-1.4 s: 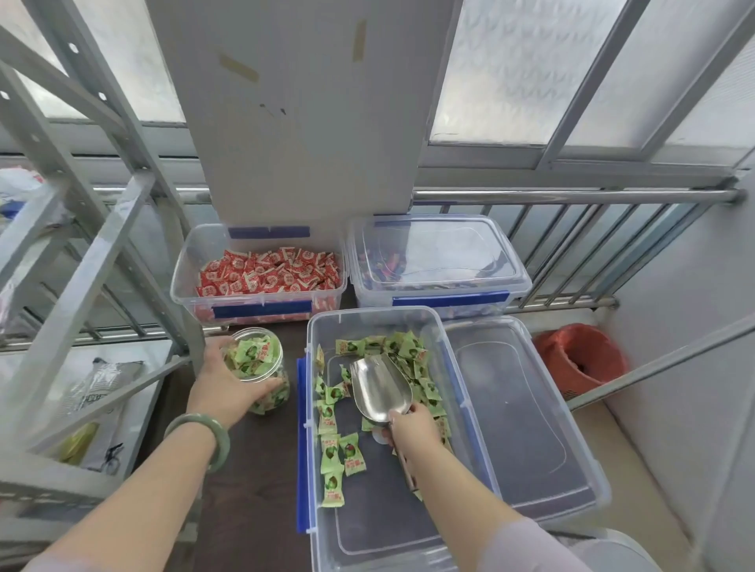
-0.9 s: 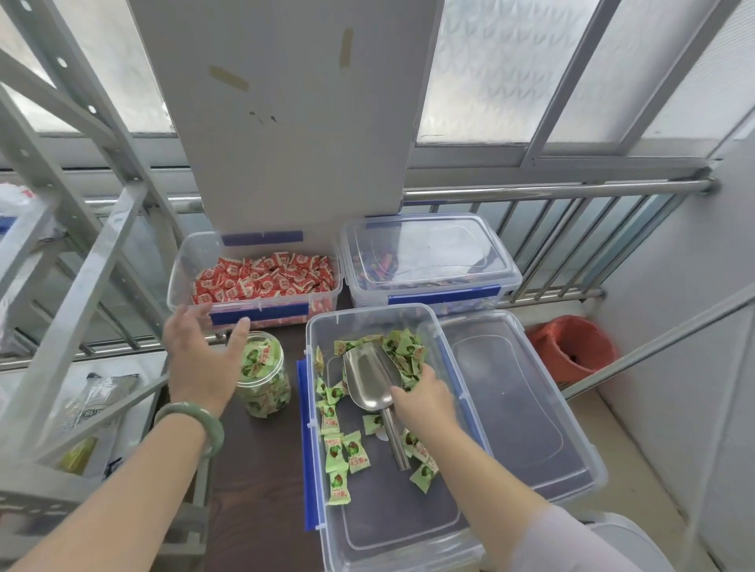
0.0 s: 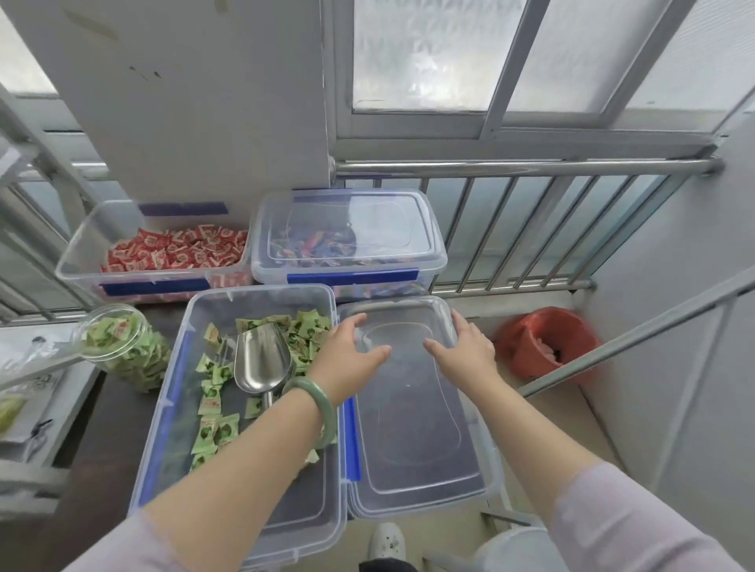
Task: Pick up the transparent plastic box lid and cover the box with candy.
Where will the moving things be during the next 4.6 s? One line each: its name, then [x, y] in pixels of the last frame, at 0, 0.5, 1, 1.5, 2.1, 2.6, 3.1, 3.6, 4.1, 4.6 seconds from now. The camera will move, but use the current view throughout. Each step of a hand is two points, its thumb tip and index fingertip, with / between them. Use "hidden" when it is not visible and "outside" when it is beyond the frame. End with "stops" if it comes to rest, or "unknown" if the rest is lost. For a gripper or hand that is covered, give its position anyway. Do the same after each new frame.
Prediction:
transparent plastic box lid: [410, 403] [414, 397] [430, 399] [453, 404] [373, 391] [238, 425] [243, 413] [248, 407] stops
left hand: [390, 344]/[365, 310] [409, 375]/[371, 356] [402, 381]/[356, 361] [408, 381]/[367, 364] [302, 346]/[291, 333] [162, 391]/[153, 378] [174, 384]/[155, 366] [182, 384]/[167, 366] [183, 379]/[154, 393] [183, 380]/[163, 393]
right hand: [424, 338]/[453, 310] [438, 375]/[474, 349] [463, 375]/[481, 358] [485, 372]/[505, 366] [428, 330]/[457, 332] [311, 371]/[350, 370] [313, 366]/[346, 364] [311, 364]/[353, 352] [305, 365]/[355, 360] [311, 368]/[338, 375]

